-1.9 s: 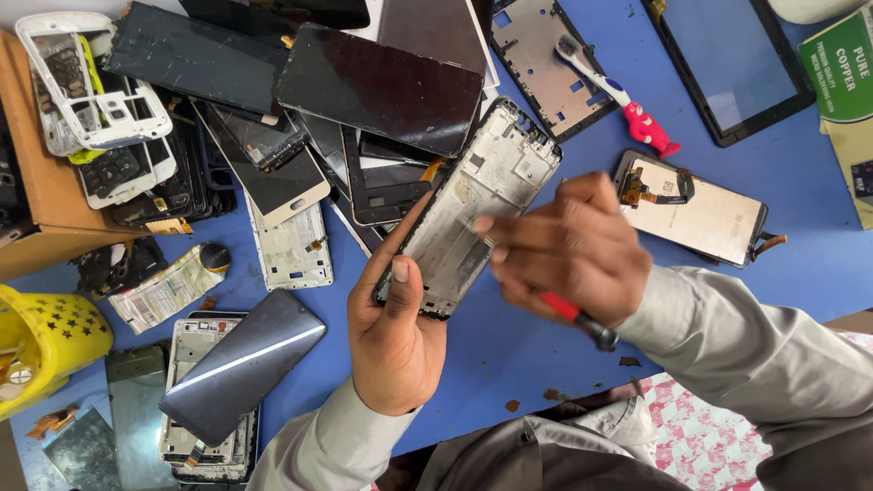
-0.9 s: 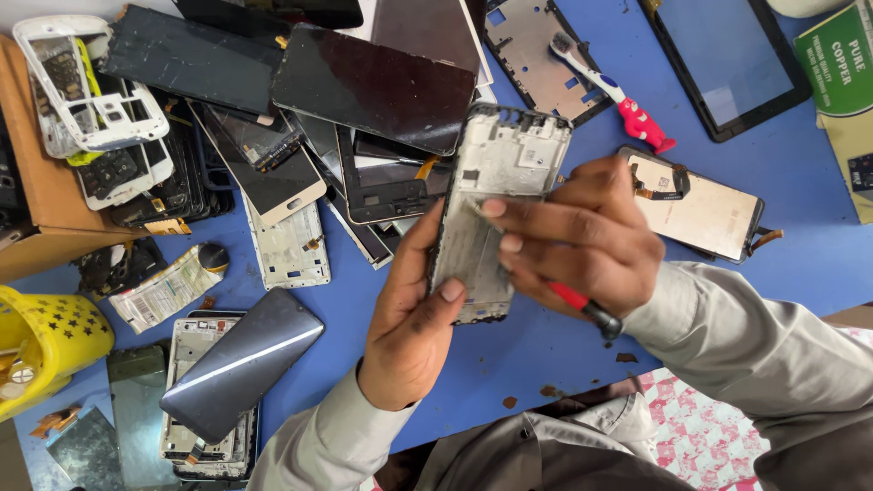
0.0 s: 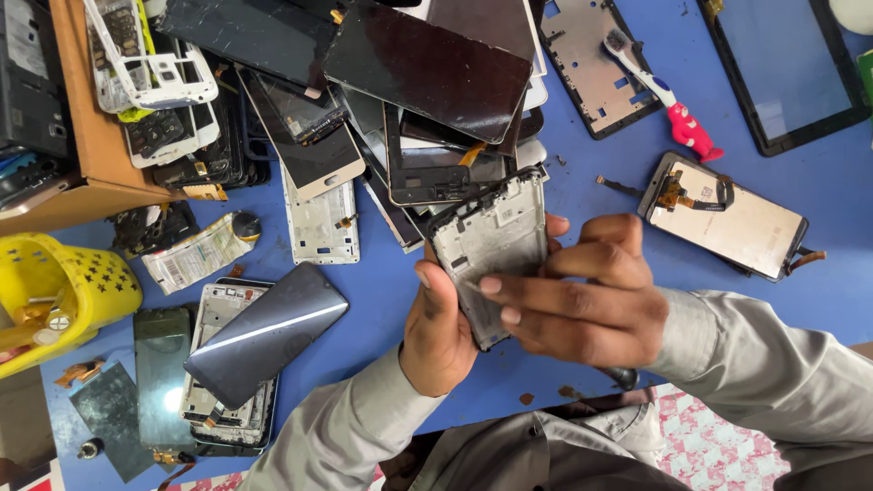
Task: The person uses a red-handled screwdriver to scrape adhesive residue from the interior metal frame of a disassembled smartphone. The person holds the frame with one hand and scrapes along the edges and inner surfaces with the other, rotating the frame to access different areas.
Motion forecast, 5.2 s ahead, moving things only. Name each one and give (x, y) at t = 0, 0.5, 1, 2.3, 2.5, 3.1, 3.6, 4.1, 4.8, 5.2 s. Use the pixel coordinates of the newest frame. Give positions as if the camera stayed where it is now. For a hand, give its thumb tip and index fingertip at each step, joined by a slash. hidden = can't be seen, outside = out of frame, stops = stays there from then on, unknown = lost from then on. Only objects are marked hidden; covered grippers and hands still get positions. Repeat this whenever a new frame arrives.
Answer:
silver metal smartphone frame: (494, 256) (487, 249) (452, 245) (493, 205) (492, 204) (488, 208) (486, 217) (479, 220) (481, 236) (496, 242)
red-handled screwdriver: (551, 331) (544, 330) (549, 318) (565, 291) (554, 305) (557, 296) (548, 310) (561, 304) (565, 317) (577, 313)
left hand: (416, 270)/(520, 219) (375, 273)/(504, 192) (377, 255)/(472, 180) (438, 237)/(464, 194) (437, 240)/(463, 197) (441, 244)/(466, 212) (442, 246)/(470, 217) (432, 250)/(449, 204) (431, 265)/(448, 212) (447, 273)/(473, 222)
right hand: (503, 305)/(519, 311) (494, 308)/(512, 311) (505, 284)/(509, 289) (521, 253)/(532, 262) (507, 273)/(525, 281) (510, 270)/(534, 283) (509, 281)/(521, 293) (517, 271)/(530, 279) (516, 279)/(536, 296) (524, 301)/(545, 291)

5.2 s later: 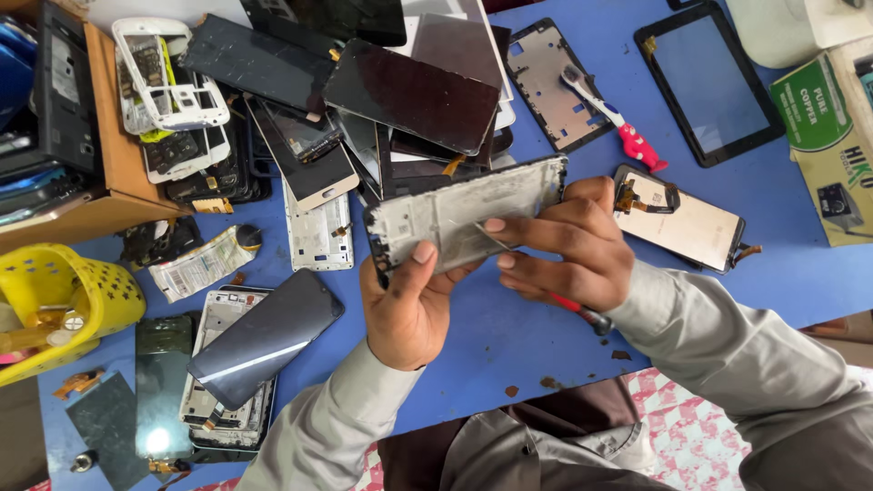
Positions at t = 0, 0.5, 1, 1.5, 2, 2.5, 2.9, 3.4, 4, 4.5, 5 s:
silver metal smartphone frame: (467, 218) (461, 215) (459, 220) (444, 217) (459, 213) (470, 219) (485, 216) (481, 213) (465, 195) stops
red-handled screwdriver: (540, 278) (575, 259) (554, 275) (593, 201) (597, 185) (597, 188) (622, 161) (605, 180) (526, 232) (540, 217) (548, 210)
left hand: (424, 246)/(446, 202) (399, 232)/(430, 199) (389, 228)/(405, 193) (376, 235)/(390, 191) (402, 251)/(412, 202) (423, 245)/(435, 207) (433, 254)/(469, 193) (433, 239)/(443, 178) (431, 216)/(433, 172) (427, 218)/(425, 174) (426, 222)/(424, 178)
right hand: (494, 274)/(510, 257) (545, 313)/(540, 237) (509, 307)/(498, 252) (545, 196)/(548, 181) (551, 166)/(550, 159) (555, 168)/(554, 168) (558, 159)/(580, 142) (566, 198)/(565, 145) (499, 219)/(513, 209) (516, 193)/(527, 189) (530, 186)/(542, 186)

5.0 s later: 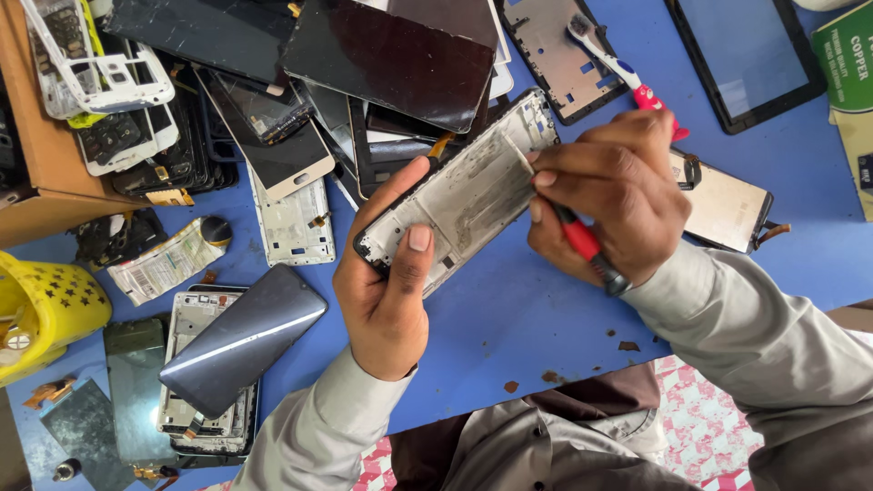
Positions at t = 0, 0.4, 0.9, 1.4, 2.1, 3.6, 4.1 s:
silver metal smartphone frame: (460, 196) (455, 196) (462, 194) (458, 194) (454, 181) (432, 188) (431, 188)
red-handled screwdriver: (559, 213) (553, 222) (537, 255) (531, 251) (531, 281) (524, 282) (518, 276)
left hand: (418, 232)/(414, 175) (410, 236)/(407, 176) (420, 236)/(413, 177) (426, 232)/(416, 176) (409, 231)/(402, 166) (385, 226)/(396, 200) (377, 228)/(387, 208)
right hand: (538, 183)/(553, 185) (518, 192)/(536, 191) (496, 231)/(516, 224) (507, 220)/(519, 222) (504, 247)/(509, 258) (491, 269)/(489, 266) (486, 249)/(492, 259)

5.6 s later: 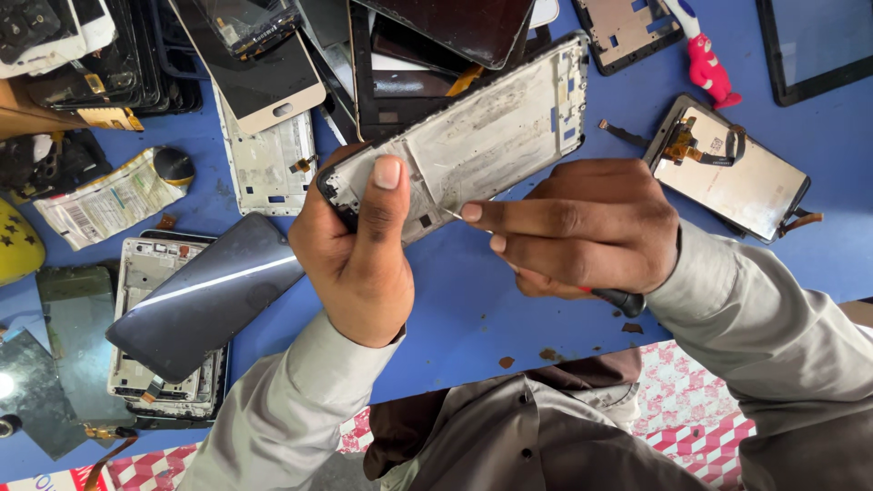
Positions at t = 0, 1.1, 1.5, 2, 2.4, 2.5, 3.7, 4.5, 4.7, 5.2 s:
silver metal smartphone frame: (454, 143) (444, 150) (443, 164) (452, 142) (453, 151) stops
left hand: (381, 169)/(395, 174) (368, 172)/(381, 176) (369, 177)/(377, 165) (379, 157)/(392, 153) (384, 164)/(399, 165) (385, 166)/(397, 161) (379, 159)/(390, 159) (387, 164)/(393, 160) (386, 162)/(394, 168) (387, 166)/(393, 168)
right hand: (507, 236)/(513, 238) (506, 238)/(518, 234) (498, 236)/(517, 235) (499, 225)/(507, 226) (498, 234)/(501, 235) (497, 232)/(503, 234) (504, 223)/(505, 228) (494, 244)/(512, 245) (507, 226)/(518, 227) (513, 213)/(516, 224)

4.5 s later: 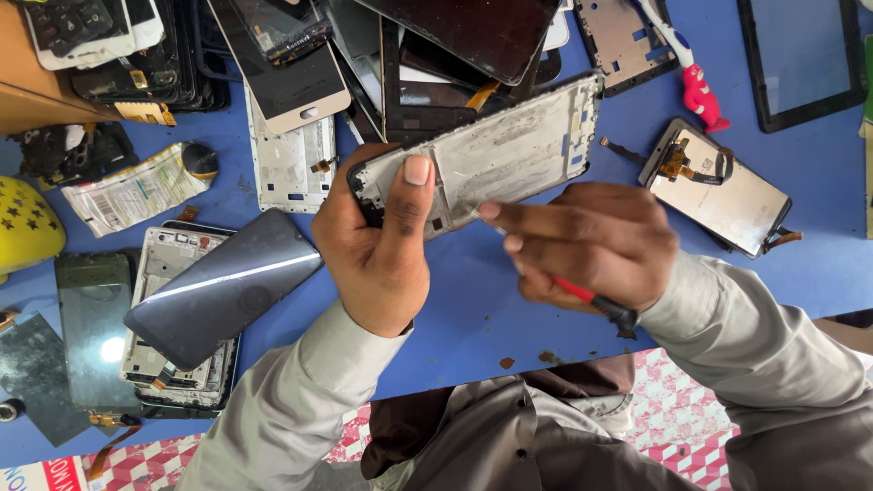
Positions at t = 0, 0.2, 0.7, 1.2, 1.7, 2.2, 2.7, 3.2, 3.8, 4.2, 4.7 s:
silver metal smartphone frame: (476, 160) (475, 158) (475, 160) (472, 155) (476, 150) (472, 149) (477, 150) (488, 156) (498, 148) (495, 144) (493, 152)
red-handled screwdriver: (547, 273) (552, 264) (554, 262) (544, 265) (559, 257) (561, 256) (547, 268) (540, 274) (560, 264) (565, 263) (551, 272)
left hand: (414, 169)/(416, 166) (414, 167)/(417, 174) (414, 171)/(417, 174) (409, 165)/(415, 175) (414, 169)/(417, 172) (409, 170)/(409, 167) (409, 169)/(418, 166) (326, 158)/(432, 133) (310, 183)/(448, 116) (352, 182)/(425, 111) (340, 169)/(427, 130)
right hand: (510, 250)/(530, 249) (522, 233)/(535, 233) (528, 221)/(534, 230) (518, 235)/(528, 239) (531, 219)/(540, 225) (526, 226)/(546, 232) (518, 245)/(528, 242) (516, 243)/(521, 243) (530, 235)/(538, 229) (535, 234)/(544, 228) (523, 239)/(528, 242)

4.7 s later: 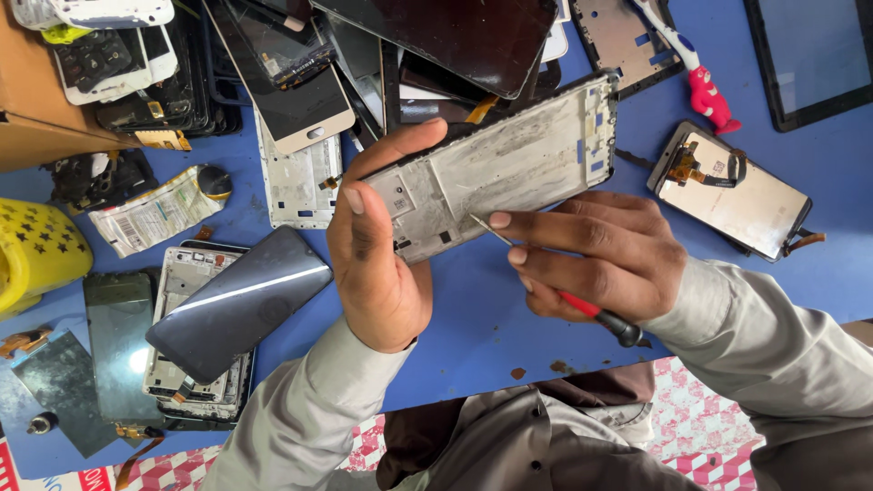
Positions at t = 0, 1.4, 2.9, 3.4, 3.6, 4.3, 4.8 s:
silver metal smartphone frame: (490, 166) (478, 166) (476, 168) (474, 170) (470, 174) (478, 168) (477, 170)
red-handled screwdriver: (552, 282) (568, 269) (571, 264) (551, 286) (565, 272) (557, 271) (552, 274)
left hand: (342, 189)/(426, 148) (346, 185)/(423, 149) (343, 188)/(415, 164) (343, 188)/(412, 164) (342, 185)/(406, 167) (348, 173)/(414, 153) (347, 170)/(420, 154)
right hand: (525, 250)/(528, 253) (533, 230)/(532, 230) (534, 222)/(534, 225) (521, 259)/(518, 259) (528, 250)/(530, 245) (527, 242)/(539, 249) (528, 249)/(531, 250)

